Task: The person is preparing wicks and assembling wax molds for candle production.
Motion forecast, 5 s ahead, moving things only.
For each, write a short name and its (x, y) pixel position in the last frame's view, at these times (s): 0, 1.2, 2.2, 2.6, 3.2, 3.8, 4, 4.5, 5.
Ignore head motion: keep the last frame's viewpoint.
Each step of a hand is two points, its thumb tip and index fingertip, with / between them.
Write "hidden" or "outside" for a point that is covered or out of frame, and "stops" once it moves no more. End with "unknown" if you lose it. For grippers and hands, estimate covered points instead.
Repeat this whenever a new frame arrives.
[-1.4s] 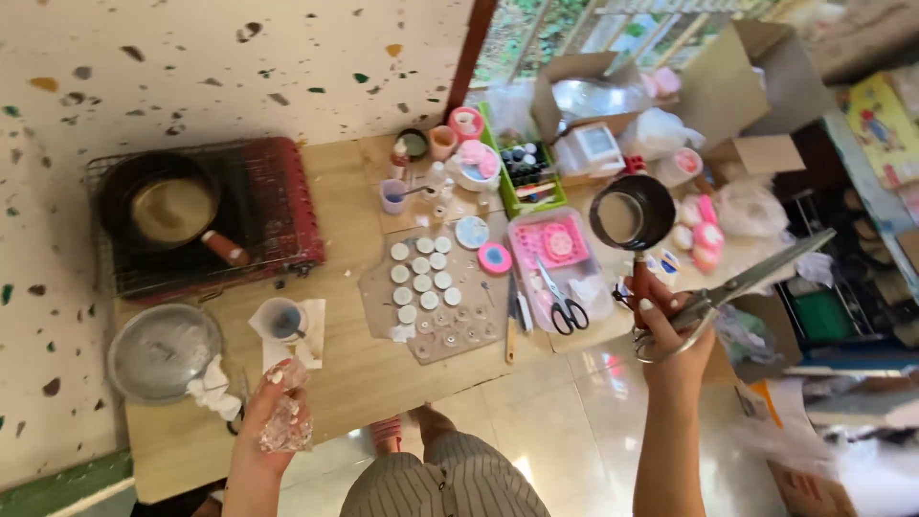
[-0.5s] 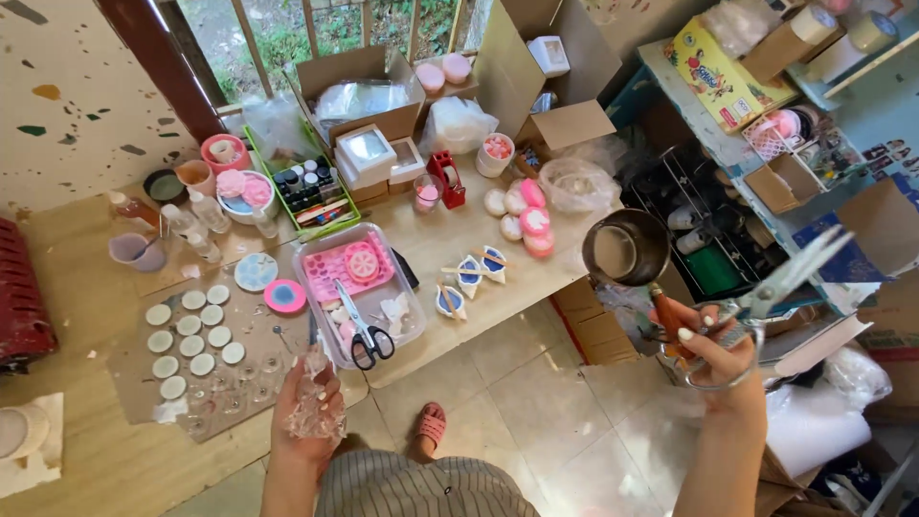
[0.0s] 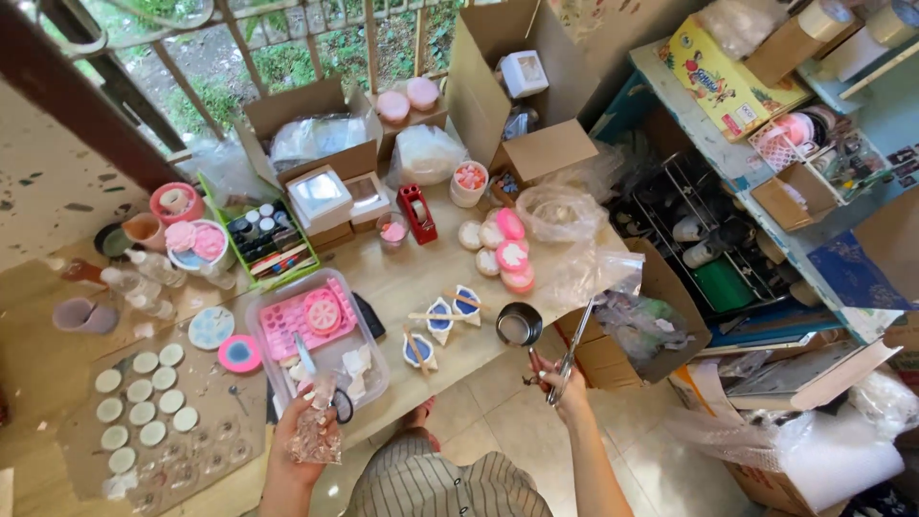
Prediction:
small black saucepan with wooden handle: (520, 326) (583, 268) stops
large silver metal scissors: (570, 356) (609, 291) stops
clear gel wax chunk: (314, 424) (539, 367) (575, 302) (572, 308) (565, 304) stops
left hand: (308, 398)/(312, 384) (525, 347)/(528, 341) (579, 290)/(578, 286) (573, 291)/(574, 291) (566, 286)/(565, 284) (570, 288)/(571, 288) (572, 286)/(570, 282) (572, 290)/(565, 284) (573, 291)/(570, 290)
right hand: (544, 373)/(557, 364) (600, 305)/(602, 299) (617, 301)/(620, 315) (619, 300)/(616, 324) (620, 304)/(631, 318) (620, 305)/(627, 318) (623, 306)/(629, 317) stops

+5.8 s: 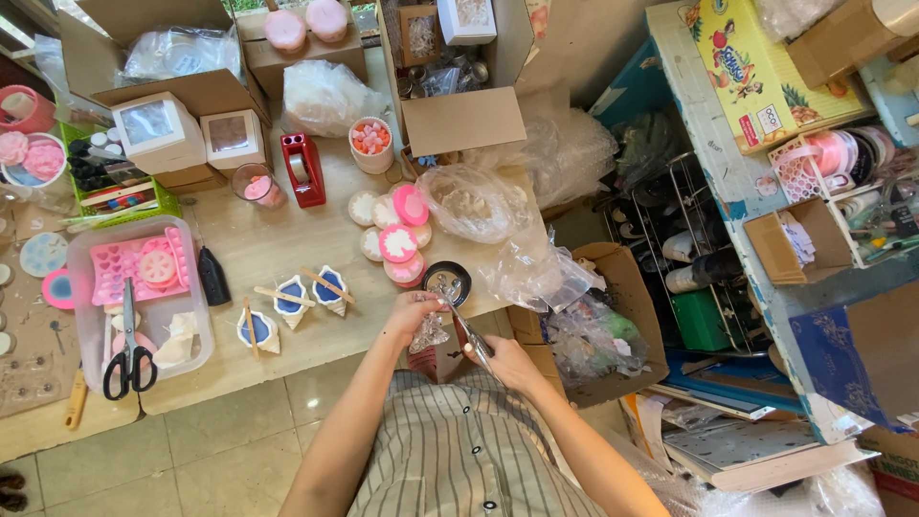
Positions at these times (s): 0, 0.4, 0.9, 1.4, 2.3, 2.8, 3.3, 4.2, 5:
clear gel wax chunk: (429, 326) (429, 327) (426, 328) (436, 328) (437, 314) (435, 301) (423, 294) (427, 299) (432, 302)
left hand: (440, 304)/(442, 299) (439, 302)/(440, 291) (440, 304)/(441, 298) (439, 302)/(441, 299) (435, 296)/(438, 293) (427, 279)/(432, 281) (426, 288)/(420, 272) (429, 295)/(425, 281) (429, 292)/(425, 283)
right hand: (464, 349)/(481, 351) (470, 348)/(487, 353) (470, 346)/(478, 365) (463, 354)/(487, 354) (464, 345)/(470, 363) (482, 339)/(483, 368) (479, 337)/(479, 351) (481, 344)/(475, 364) (478, 349)/(487, 362)

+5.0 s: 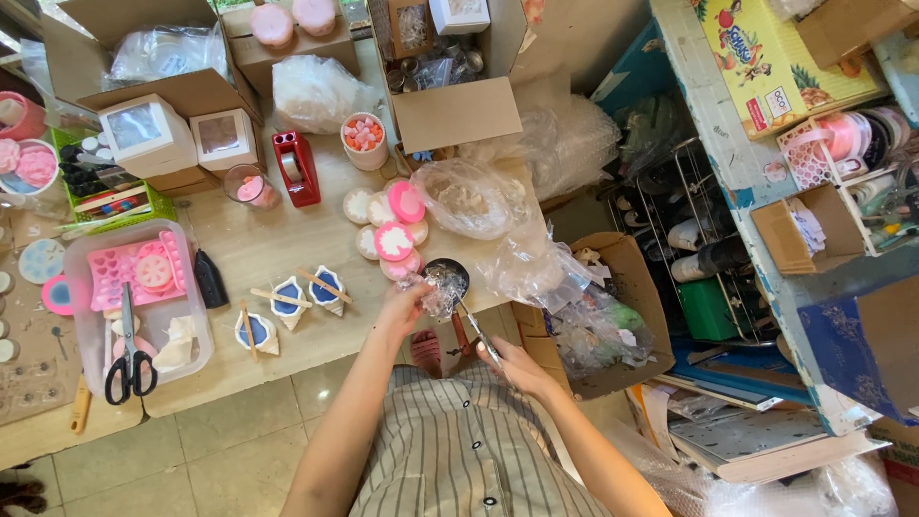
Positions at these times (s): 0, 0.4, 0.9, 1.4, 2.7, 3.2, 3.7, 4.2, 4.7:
left hand: (428, 287)/(425, 278) (438, 294)/(432, 282) (435, 296)/(430, 286) (432, 289)/(431, 281) (432, 283)/(433, 279) (430, 293)/(426, 282) (433, 302)/(434, 292) (434, 305)/(433, 294) (441, 302)/(435, 292)
right hand: (478, 345)/(488, 357) (462, 348)/(480, 352) (459, 344)/(477, 362) (469, 346)/(478, 348) (477, 344)/(479, 359) (481, 344)/(487, 367) (475, 348)/(471, 359) (475, 349)/(478, 367) (461, 351)/(474, 359)

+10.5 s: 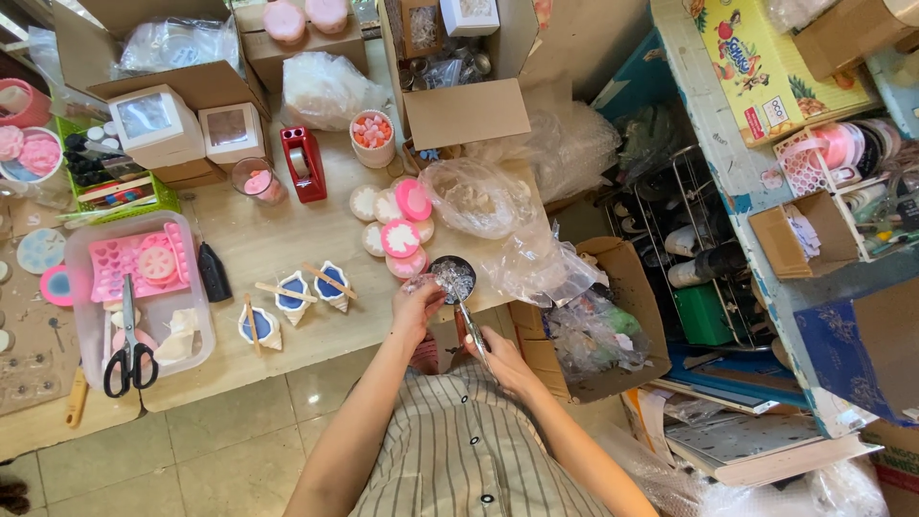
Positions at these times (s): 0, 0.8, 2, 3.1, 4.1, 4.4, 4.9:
right hand: (464, 339)/(472, 337) (464, 340)/(470, 352) (469, 344)/(478, 357) (457, 342)/(473, 347) (450, 342)/(470, 349) (460, 335)/(471, 353) (458, 339)/(474, 344)

